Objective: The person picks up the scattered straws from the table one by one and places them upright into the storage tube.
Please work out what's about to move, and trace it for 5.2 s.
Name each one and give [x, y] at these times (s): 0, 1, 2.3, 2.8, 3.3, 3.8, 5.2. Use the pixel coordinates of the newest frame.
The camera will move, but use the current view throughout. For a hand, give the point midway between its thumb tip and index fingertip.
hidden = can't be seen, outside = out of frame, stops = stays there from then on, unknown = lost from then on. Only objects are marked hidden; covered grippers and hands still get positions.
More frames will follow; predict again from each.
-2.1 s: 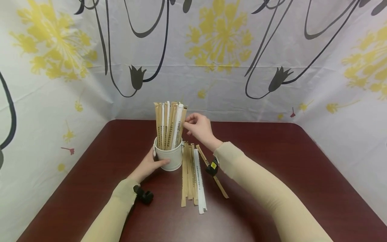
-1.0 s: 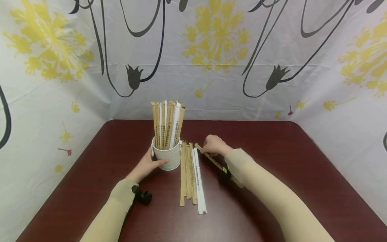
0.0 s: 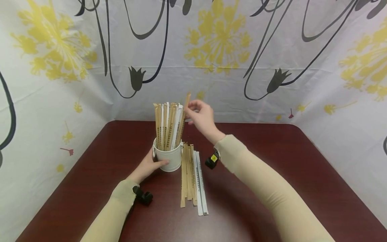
white paper-wrapped straw: [203, 182] [202, 182] [204, 126] [187, 112] [181, 130] stops
white paper-wrapped straw: [198, 183] [198, 183] [198, 183] [198, 183] [198, 183] [199, 183] [206, 140]
right hand: [188, 107] [203, 160] [207, 105] [195, 94] [186, 123] [200, 158] [206, 116]

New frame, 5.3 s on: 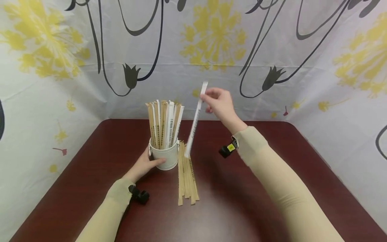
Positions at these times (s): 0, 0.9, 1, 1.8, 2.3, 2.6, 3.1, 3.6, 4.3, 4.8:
white paper-wrapped straw: [196, 120] [179, 127] [180, 127] [180, 127] [180, 127] [180, 127] hidden hidden hidden hidden
brown paper-wrapped straw: [193, 172] [193, 172] [193, 172] [196, 174] [206, 172] [209, 160] [191, 103] [178, 126] hidden hidden
brown paper-wrapped straw: [190, 175] [190, 175] [190, 175] [190, 175] [190, 175] [190, 175] [190, 175] [190, 175] [197, 180] [217, 171]
right hand: [203, 97] [183, 125] [185, 131] [199, 155] [198, 158] [203, 145] [198, 87] [182, 123] [199, 161] [205, 156]

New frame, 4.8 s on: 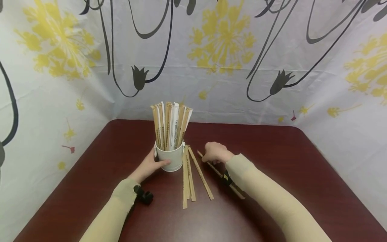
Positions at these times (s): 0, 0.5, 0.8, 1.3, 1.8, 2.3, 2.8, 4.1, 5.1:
brown paper-wrapped straw: [221, 175] [196, 109] [185, 126] hidden hidden hidden hidden hidden hidden
brown paper-wrapped straw: [201, 173] [201, 173] [201, 173] [201, 173] [214, 158] [194, 113] [184, 128] hidden hidden
brown paper-wrapped straw: [191, 174] [191, 174] [191, 174] [191, 174] [191, 174] [191, 174] [191, 174] [207, 152] [181, 129]
right hand: [209, 159] [205, 97] [190, 123] [200, 161] [211, 150] [197, 110] [187, 142] [205, 138] [186, 131]

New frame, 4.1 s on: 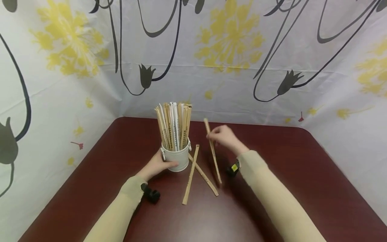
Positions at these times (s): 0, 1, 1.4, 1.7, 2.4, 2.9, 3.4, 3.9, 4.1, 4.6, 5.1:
brown paper-wrapped straw: [213, 152] [188, 128] hidden hidden hidden hidden hidden hidden hidden hidden hidden
brown paper-wrapped straw: [191, 175] [191, 175] [192, 176] [202, 175] [212, 123] [190, 110] [189, 130] stops
brown paper-wrapped straw: [202, 173] [202, 173] [202, 173] [202, 173] [202, 173] [202, 173] [202, 173] [206, 173] [214, 171] [230, 137] [206, 84]
right hand: [210, 138] [192, 130] [199, 156] [200, 158] [215, 105] [193, 96] [191, 128] [202, 159] [209, 161] [227, 126] [210, 75]

